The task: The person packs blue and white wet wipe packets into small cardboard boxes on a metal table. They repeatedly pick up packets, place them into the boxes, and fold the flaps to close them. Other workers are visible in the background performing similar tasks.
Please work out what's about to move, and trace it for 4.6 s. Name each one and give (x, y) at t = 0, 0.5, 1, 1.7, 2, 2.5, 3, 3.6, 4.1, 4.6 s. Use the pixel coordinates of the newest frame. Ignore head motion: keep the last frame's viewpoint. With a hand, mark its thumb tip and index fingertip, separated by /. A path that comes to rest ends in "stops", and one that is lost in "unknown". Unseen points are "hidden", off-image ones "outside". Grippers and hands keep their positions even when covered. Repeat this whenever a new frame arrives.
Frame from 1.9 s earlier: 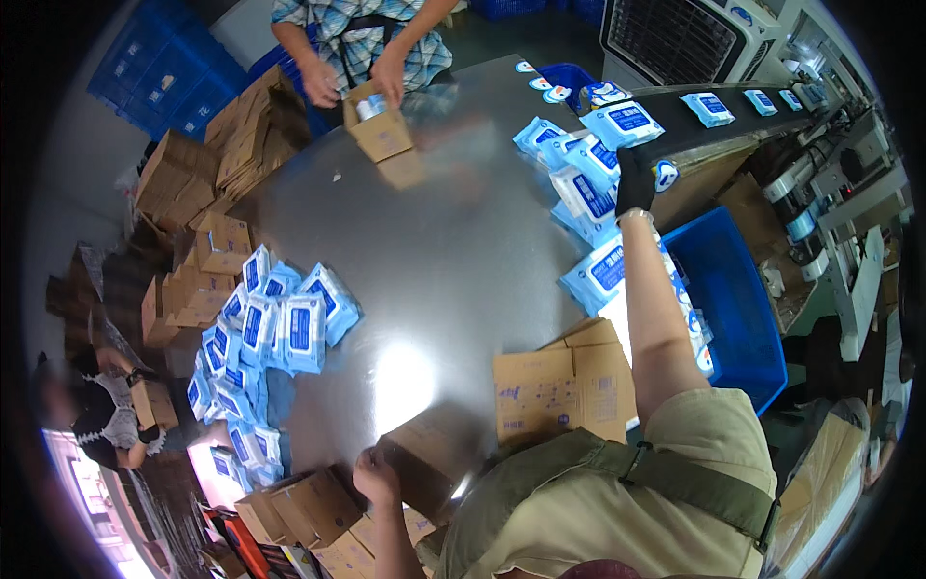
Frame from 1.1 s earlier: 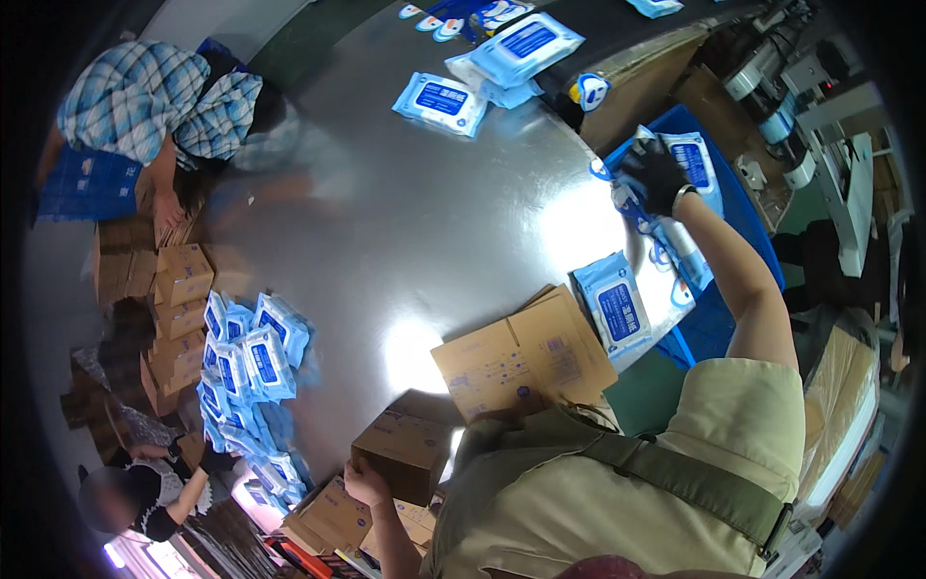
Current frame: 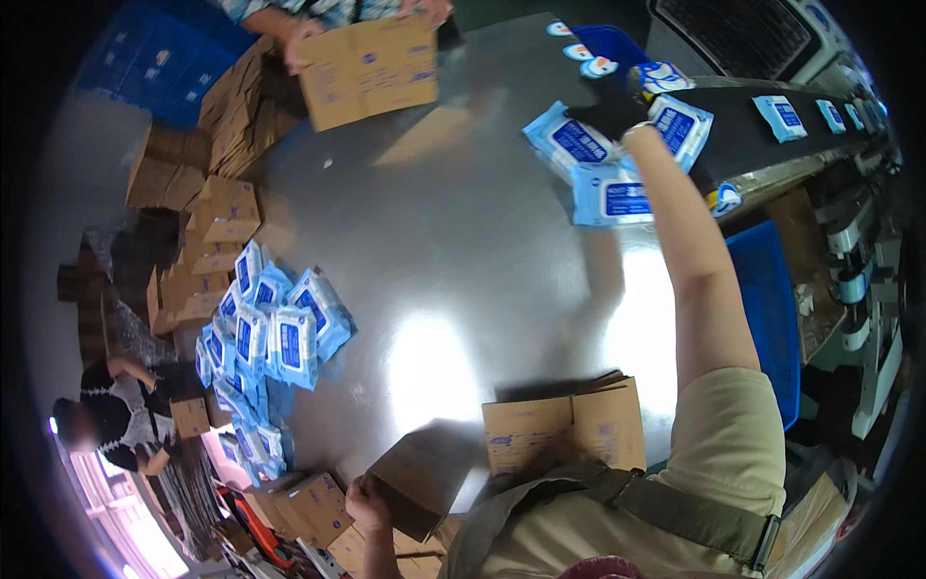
small cardboard box: (424, 475) (420, 477) (419, 479) (418, 480) (422, 465) (422, 482) (406, 476) (335, 513) stops
small cardboard box: (564, 427) (564, 427) (564, 427) (564, 427) (564, 427) (564, 427) (564, 427) (556, 436) (389, 509) (388, 516)
blue and white wipe packet: (570, 142) (447, 284) (364, 409) stops
pair of blue wipe packets: (674, 133) (580, 253) (473, 303) (493, 360) (463, 364) (403, 492) (406, 483) (319, 516) stops
blue and white wipe packet: (615, 195) (607, 338) stops
left hand: (369, 484)/(366, 480) (368, 471)/(368, 473) (373, 470)/(373, 470) (371, 469)/(374, 470) (381, 468)/(382, 466) (398, 485)/(381, 471) (433, 502)/(429, 500) (502, 414)/(473, 406) (322, 501)/(327, 485) (385, 528)/(359, 509)
right hand: (567, 112)/(582, 75) (477, 281)/(472, 222) (515, 291)/(475, 263) (534, 358)/(497, 324) (474, 365)/(446, 313) (434, 488)/(397, 464) (548, 410)/(556, 372) (599, 394)/(614, 385) (426, 490)/(436, 483) (399, 505)/(369, 472)

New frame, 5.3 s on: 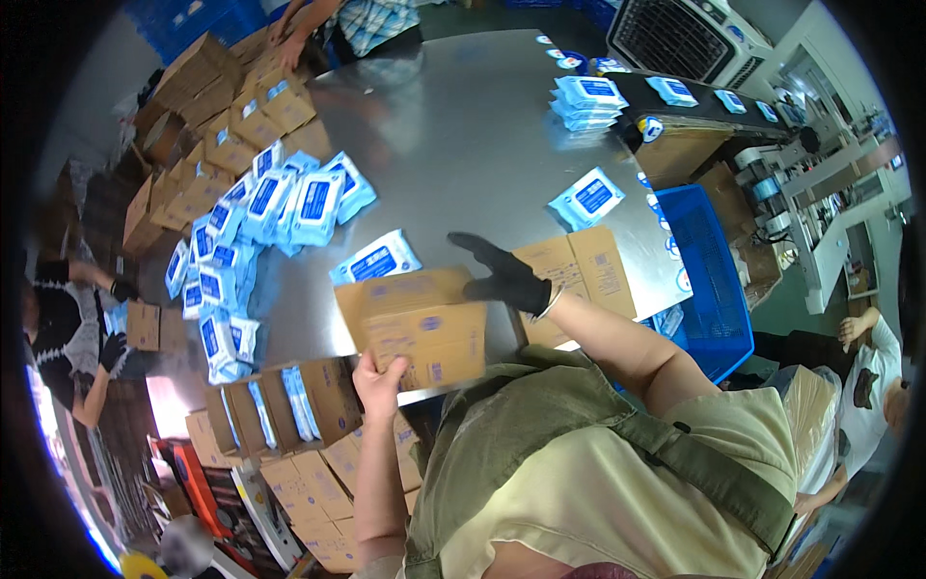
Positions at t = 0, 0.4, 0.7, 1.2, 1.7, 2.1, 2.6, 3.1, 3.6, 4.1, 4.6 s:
small cardboard box: (417, 330) (445, 371) (432, 365) (435, 366) (443, 354) (442, 342) (448, 337) (446, 310) (455, 295) (461, 306) (319, 377)
small cardboard box: (579, 275) (579, 275) (579, 275) (579, 275) (579, 275) (579, 275) (579, 275) (579, 275) (579, 275) (579, 275) (562, 290)
blue and white wipe packet: hidden (583, 84) (583, 84) (490, 120) (387, 178) stops
blue and white wipe packet: hidden (640, 81) (614, 76) (546, 104) (475, 209) stops
pair of blue wipe packets: (586, 116) (586, 116) (586, 116) (542, 138) (456, 153) (434, 153) (409, 301) (432, 303) (458, 295) (463, 299) (399, 327)
left hand: (408, 359)/(395, 337) (399, 347)/(392, 349) (384, 361)/(381, 367) (385, 363)/(384, 370) (392, 351)/(391, 359) (396, 349)/(390, 346) (411, 359)/(392, 339) (479, 338)/(453, 329) (448, 324)/(442, 330) (479, 344)/(468, 346) (313, 394)/(294, 395)
right hand: (465, 293)/(454, 238) (435, 345)/(421, 316) (616, 113)/(617, 92) (563, 141)/(556, 105) (470, 162)/(451, 128) (455, 169)/(445, 127) (443, 295)/(410, 242) (454, 304)/(425, 273) (495, 277)/(482, 274) (508, 291)/(494, 299) (586, 267)/(603, 254)

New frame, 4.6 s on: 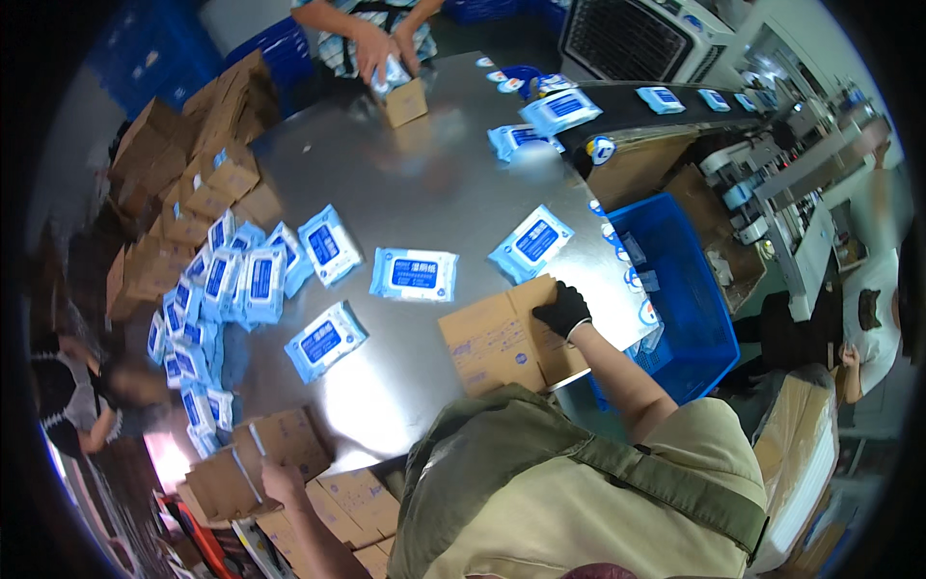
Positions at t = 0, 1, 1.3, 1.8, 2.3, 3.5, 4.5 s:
small cardboard box: (289, 446) (265, 447) stops
small cardboard box: (514, 337) (380, 381) (387, 390) (399, 395) (380, 372) (390, 445) (399, 402)
small cardboard box: hidden (370, 359) (379, 368) (317, 346) stops
pair of blue wipe packets: (343, 406) (246, 459) stops
pair of blue wipe packets: hidden hidden hidden (482, 160) (482, 160) (507, 154) (347, 283)
left hand: (287, 461)/(270, 462) (304, 404)/(301, 403) (330, 405)/(294, 411) (393, 430)/(389, 415) (404, 415)/(373, 387) (341, 435)/(342, 440) (356, 412)/(350, 410)
right hand: (535, 312)/(554, 294) (380, 331)/(389, 316) (416, 320)/(414, 283) (394, 384)/(368, 352) (424, 398)/(391, 367) (497, 123)/(506, 115) (364, 300)/(345, 274)

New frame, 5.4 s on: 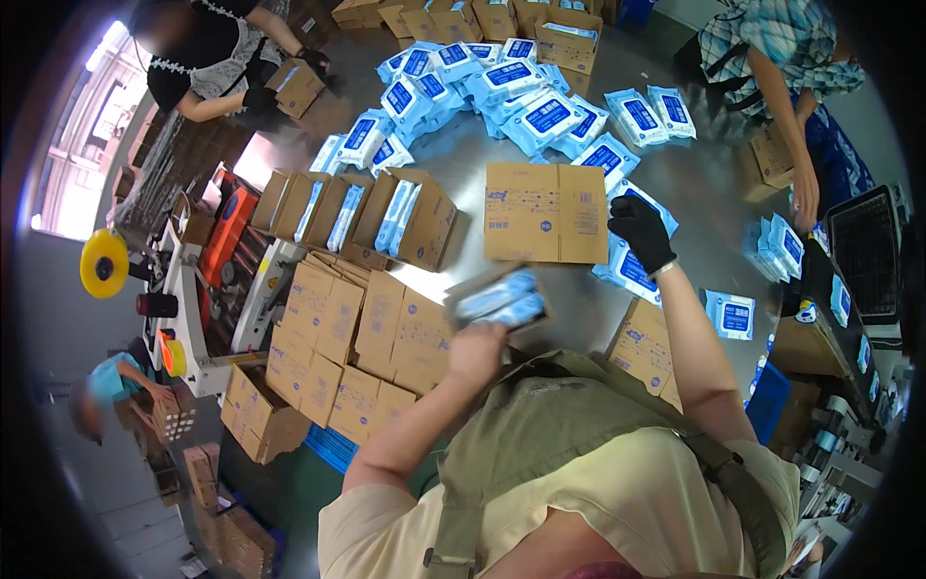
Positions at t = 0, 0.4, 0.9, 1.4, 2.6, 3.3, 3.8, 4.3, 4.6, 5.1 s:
small cardboard box: (499, 301) (399, 233) (392, 223) stops
small cardboard box: (546, 213) (557, 213) (596, 307) (558, 307) (553, 326) (557, 315) (562, 311) (561, 310) (577, 302) (432, 255)
blue and white wipe packet: (631, 269) (631, 269) (631, 269) (631, 269) (615, 256) (640, 206) (580, 245) (565, 294) (560, 301) (408, 240)
pair of blue wipe packets: (501, 300) (379, 221) stops
left hand: (502, 340)/(494, 335) (395, 246)/(383, 243) (543, 268)/(547, 267) (539, 306)/(529, 296) (529, 282)/(523, 279) (529, 283)/(524, 287) (533, 277)/(533, 278) (534, 274)/(533, 277) (553, 291)/(552, 272) (428, 274)/(411, 276)
right hand: (601, 233)/(603, 216) (608, 220)/(607, 199) (655, 285)/(661, 274) (577, 306)/(594, 263) (614, 283)/(619, 237) (643, 184)/(639, 138) (579, 262)/(589, 216) (572, 308)/(584, 249) (557, 310)/(549, 277) (681, 322)/(696, 301)

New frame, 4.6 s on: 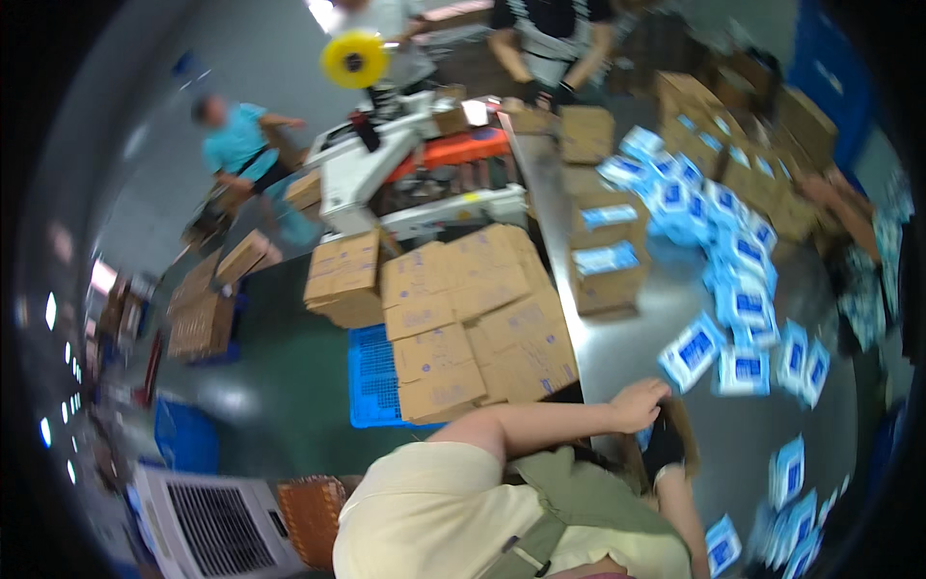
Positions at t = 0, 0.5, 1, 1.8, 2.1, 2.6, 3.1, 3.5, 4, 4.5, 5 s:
small cardboard box: (661, 441) (601, 321) (595, 273) stops
small cardboard box: hidden (649, 528) (654, 528) (659, 530) (698, 507) (651, 443) (661, 443) (669, 433) (662, 435) hidden hidden
blue and white wipe packet: (648, 431) (594, 295) (590, 257) stops
left hand: (655, 420)/(667, 407) (588, 330)/(576, 320) (662, 489)/(667, 465) (693, 496)/(679, 499) (712, 457)/(704, 462) (630, 432)/(650, 403) (642, 438)/(655, 411) (633, 448)/(663, 425) (621, 423)/(618, 414) (675, 414)/(674, 400) (682, 439)/(680, 424)
right hand: (640, 436)/(657, 409) (691, 523)/(713, 518) (670, 549)/(664, 562) (681, 565)/(706, 559) (734, 537)/(737, 531) (645, 453)/(683, 430) (629, 482)/(655, 457) (639, 475)/(672, 449) (649, 432)/(671, 427) (656, 484)/(682, 483) (620, 519)/(657, 521)

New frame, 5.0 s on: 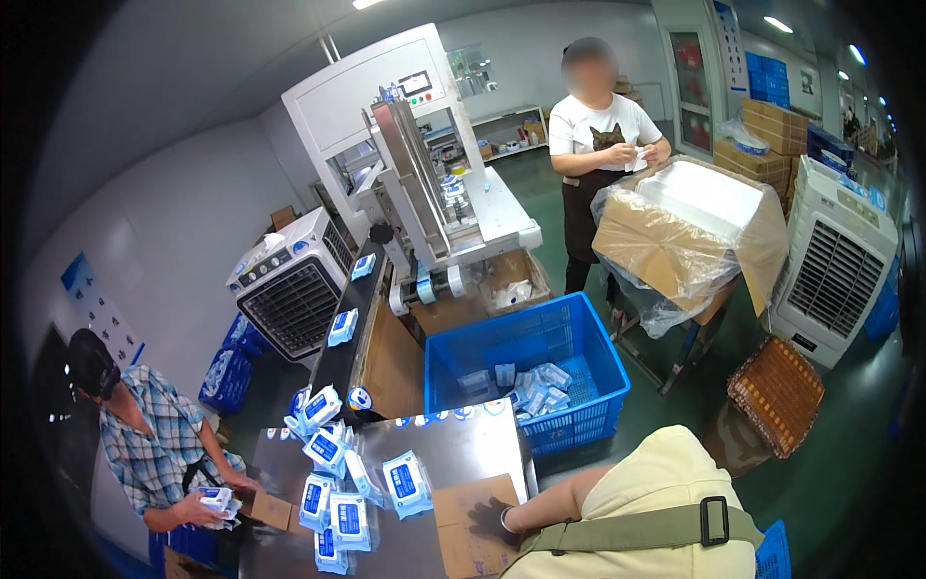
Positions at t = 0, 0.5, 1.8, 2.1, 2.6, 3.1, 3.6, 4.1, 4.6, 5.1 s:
blue and white wipe packet: (407, 483) (407, 483) (407, 483) (407, 483) (407, 483) (407, 483) (407, 483) (407, 483) (407, 483) (419, 513)
blue and white wipe packet: (363, 476) (363, 476) (330, 497) (346, 494) (396, 513) (404, 527) (402, 518) (388, 483) (388, 470) (379, 537)
right hand: (511, 541)/(473, 530) (513, 541)/(472, 529) (377, 478)/(368, 479) (411, 473)/(389, 484) (403, 509)/(370, 511) (409, 507)/(373, 496) (421, 496)/(390, 481) (415, 465)/(397, 450) (423, 451)/(415, 443) (417, 504)/(406, 506)

